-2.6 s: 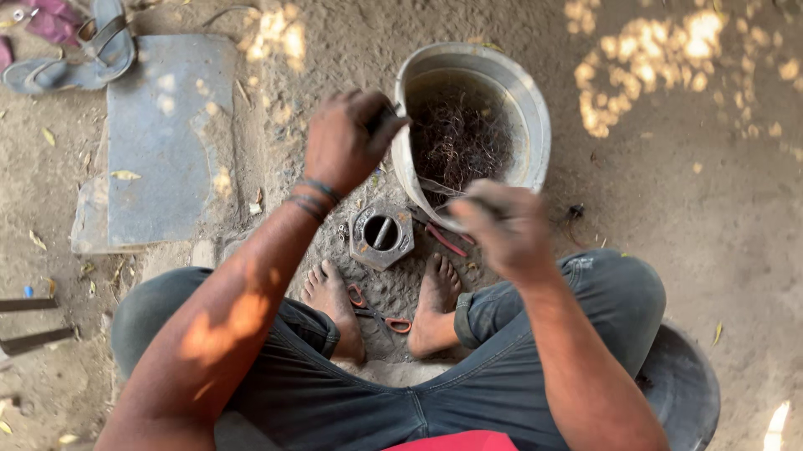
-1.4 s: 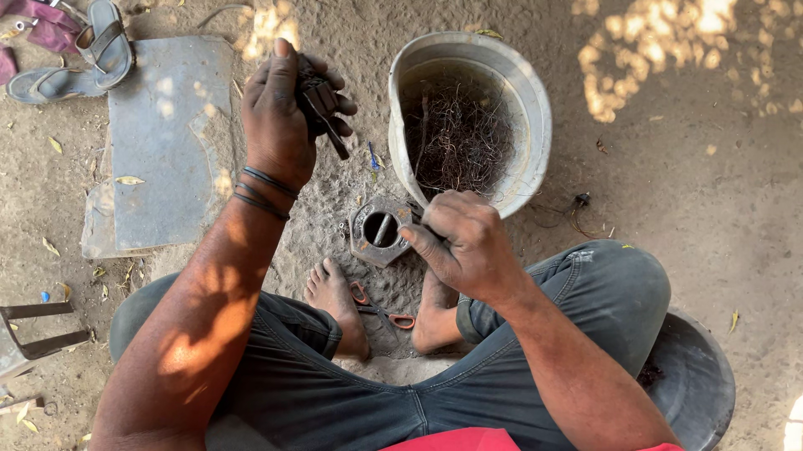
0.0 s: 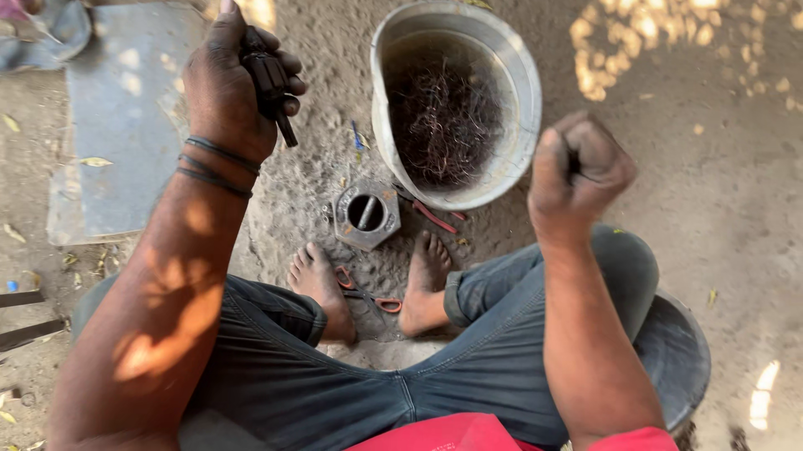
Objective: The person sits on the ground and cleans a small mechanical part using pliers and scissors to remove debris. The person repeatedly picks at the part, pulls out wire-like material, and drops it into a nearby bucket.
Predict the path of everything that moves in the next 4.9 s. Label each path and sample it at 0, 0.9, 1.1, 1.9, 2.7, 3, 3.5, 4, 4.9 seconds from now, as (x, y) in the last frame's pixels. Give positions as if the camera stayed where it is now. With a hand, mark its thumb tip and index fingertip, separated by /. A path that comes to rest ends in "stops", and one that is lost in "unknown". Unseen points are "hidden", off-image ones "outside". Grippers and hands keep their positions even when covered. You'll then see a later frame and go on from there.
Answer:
small dark motor armature: (266, 75) (259, 60) (257, 55) (292, 20) (335, 62) (372, 104) (395, 133) (396, 126) (390, 157)
orange-handled scissors: (366, 297) (366, 297) (366, 297) (371, 291) (538, 134) (524, 171) (489, 208) (442, 218) (475, 193)
right hand: (547, 133)/(562, 165) (404, 277)/(403, 264) (387, 287)/(391, 280) (364, 286)/(362, 275) (541, 155)/(536, 145) (495, 151)/(488, 137) (438, 176)/(436, 169) (421, 167)/(428, 158) (415, 171)/(424, 160)

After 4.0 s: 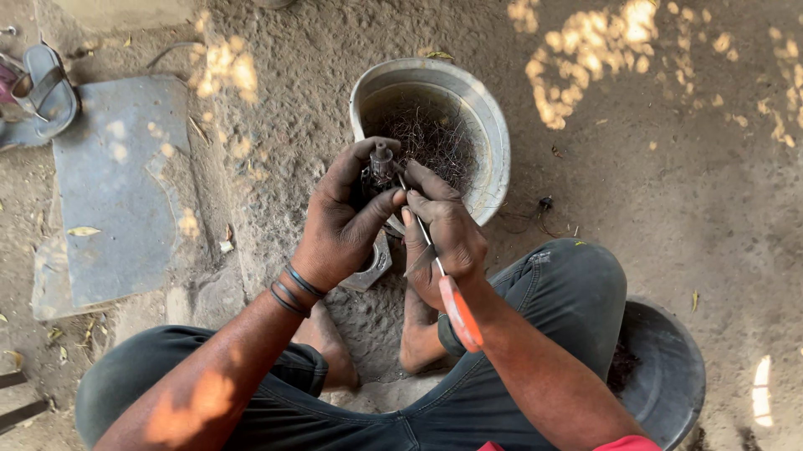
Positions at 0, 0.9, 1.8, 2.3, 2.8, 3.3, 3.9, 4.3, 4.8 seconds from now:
small dark motor armature: (381, 175) (379, 203) (378, 165) (399, 177) (388, 213) (387, 221) (358, 203) (369, 213) (368, 204)
orange-handled scissors: (434, 257) (452, 230) (469, 246) (531, 210) (468, 222) (455, 220) (498, 209) (445, 257) (432, 261)
left hand: (403, 198)/(389, 146) (371, 183)/(397, 165) (377, 182)/(369, 137) (394, 200)/(395, 157) (380, 203)/(393, 180) (397, 188)/(408, 195) (343, 165)/(382, 189) (344, 160)/(395, 194) (337, 156)/(390, 186)
right hand: (408, 210)/(414, 201) (403, 214)/(410, 203) (425, 222)/(436, 221) (493, 185)/(502, 183) (437, 211)/(417, 198) (431, 201)/(417, 213) (464, 194)/(452, 166) (405, 247)/(406, 228) (403, 232)/(400, 211)

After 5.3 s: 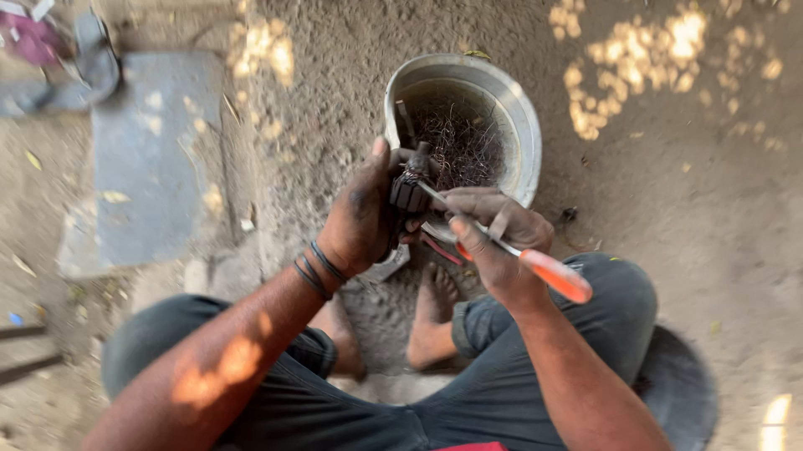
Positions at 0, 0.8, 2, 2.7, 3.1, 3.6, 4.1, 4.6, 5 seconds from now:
small dark motor armature: (409, 188) (421, 173) (423, 205) (442, 242) (434, 208) (416, 194) (391, 160) (416, 158) (431, 176)
orange-handled scissors: (494, 238) (505, 245) (508, 249) (618, 213) (511, 219) (503, 228) (510, 231) (575, 217) (516, 228)
left hand: (375, 142)/(428, 169) (434, 196)/(427, 147) (406, 191)/(450, 160) (445, 231)/(466, 205) (421, 193)/(452, 184) (403, 168)/(441, 179) (371, 150)/(406, 139) (417, 174)/(417, 134) (436, 199)/(434, 155)
right hand: (456, 222)/(459, 207) (468, 220)/(467, 207) (462, 226)/(462, 213) (650, 171)/(623, 161) (483, 197)/(480, 181) (466, 213)/(465, 204) (473, 218)/(468, 208) (560, 190)/(549, 181) (472, 201)/(477, 191)

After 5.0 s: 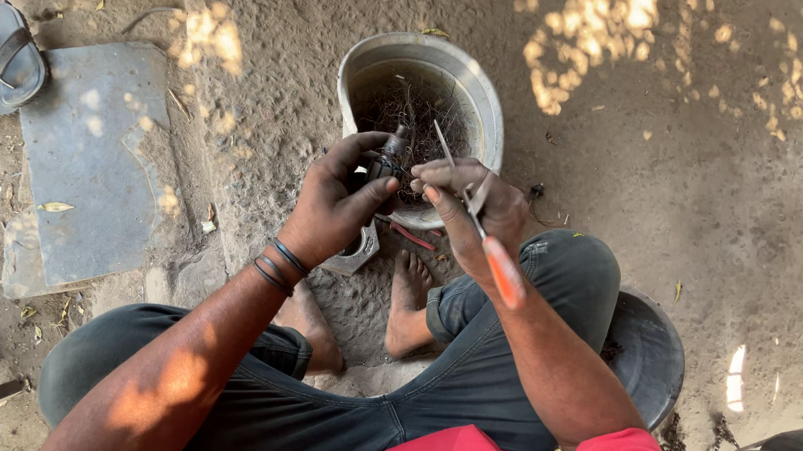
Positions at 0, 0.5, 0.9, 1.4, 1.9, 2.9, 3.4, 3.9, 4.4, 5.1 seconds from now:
small dark motor armature: (386, 163) (377, 165) (386, 172) (376, 193) (369, 177) (296, 111) (309, 129) (346, 160) (318, 127) (368, 143)
orange-handled scissors: (473, 210) (470, 197) (496, 178) (467, 189) (458, 186) (453, 236) (539, 164) (421, 191) (449, 199) (499, 188)
left hand: (393, 187)/(389, 140) (382, 193)/(383, 150) (394, 200)/(399, 156) (390, 217)/(384, 182) (379, 199)/(382, 164) (292, 113)/(290, 76) (285, 118)/(327, 100) (322, 165)/(368, 131) (319, 121)/(312, 97) (363, 165)/(372, 118)
right hand: (427, 186)/(431, 175) (440, 170)/(444, 166) (472, 147)/(465, 154) (435, 168)/(435, 170) (433, 164)/(422, 171) (416, 202)/(415, 202) (507, 135)/(506, 153) (393, 190)/(395, 175) (415, 192)/(417, 190) (474, 179)/(469, 147)

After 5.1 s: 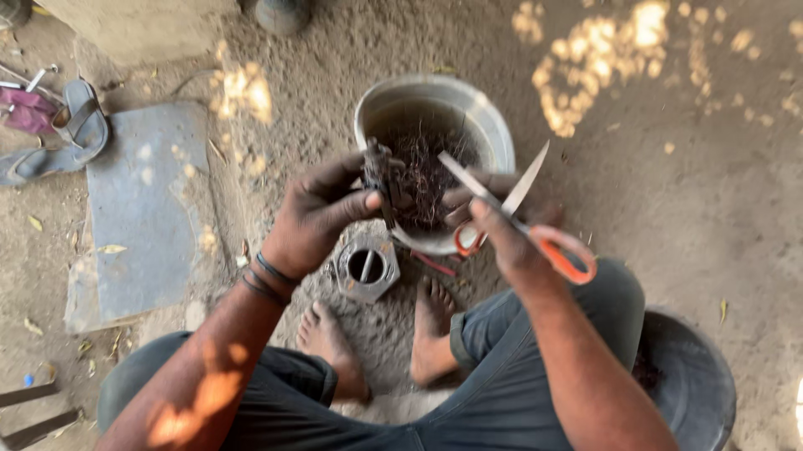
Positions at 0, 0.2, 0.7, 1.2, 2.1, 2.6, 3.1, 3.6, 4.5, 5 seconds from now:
small dark motor armature: (380, 178) (387, 186) (394, 196) (385, 193) (383, 177) (384, 182) (329, 159) (324, 140) (372, 184) (382, 183)
orange-handled scissors: (506, 212) (510, 225) (490, 244) (470, 233) (461, 239) (509, 223) (514, 215) (519, 244) (433, 221) (465, 219)
thin wire strand: hidden hidden hidden hidden (411, 219) (431, 196) (410, 185) (407, 190) (415, 197) (418, 200)
left hand: (376, 198)/(383, 155) (381, 208)/(393, 162) (407, 228)/(391, 177) (406, 216)/(378, 174) (369, 184)/(374, 150) (384, 188)/(378, 149) (303, 153)/(329, 140) (338, 141)/(307, 122) (386, 186)/(358, 168) (402, 197)/(378, 168)
right hand: (481, 205)/(474, 175) (482, 216)/(469, 200) (460, 230)/(453, 222) (448, 209)/(446, 201) (422, 227)/(435, 225) (485, 206)/(494, 208) (496, 196)/(496, 197) (488, 230)/(498, 227) (407, 218)/(409, 199) (434, 202)/(437, 200)

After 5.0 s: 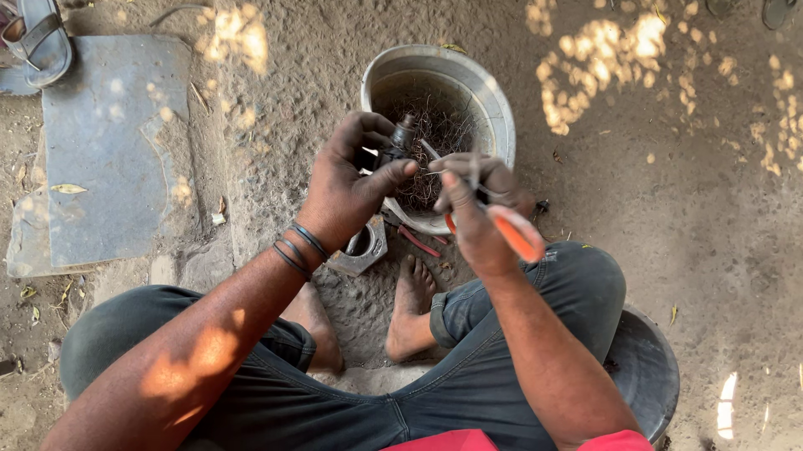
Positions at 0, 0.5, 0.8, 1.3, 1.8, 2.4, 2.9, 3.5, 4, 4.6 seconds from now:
small dark motor armature: (394, 150) (396, 160) (386, 172) (370, 147) (387, 161) (380, 159) (369, 140) (394, 129) (421, 132) (413, 154)
orange-handled scissors: (476, 198) (525, 178) (465, 194) (455, 218) (528, 184) (453, 204) (430, 234) (525, 208) (486, 212) (526, 182)
thin wire strand: (430, 173) (452, 161) (435, 170) (406, 185) (451, 153) hidden hidden hidden hidden hidden
left hand: (413, 168)/(391, 135) (374, 135)/(406, 126) (370, 132)/(408, 152) (347, 127)/(383, 126) (374, 159)/(391, 124) (361, 146)/(396, 129) (364, 137)/(368, 111) (418, 159)/(397, 126) (440, 154)/(424, 119) (415, 169)/(412, 139)
right hand: (447, 177)/(449, 175) (506, 158)/(502, 156) (439, 187)/(445, 159) (427, 195)/(434, 203) (516, 160)/(514, 159) (423, 189)/(425, 188) (399, 215)/(407, 220) (492, 180)/(478, 177) (461, 196)/(470, 184) (500, 170)/(493, 161)

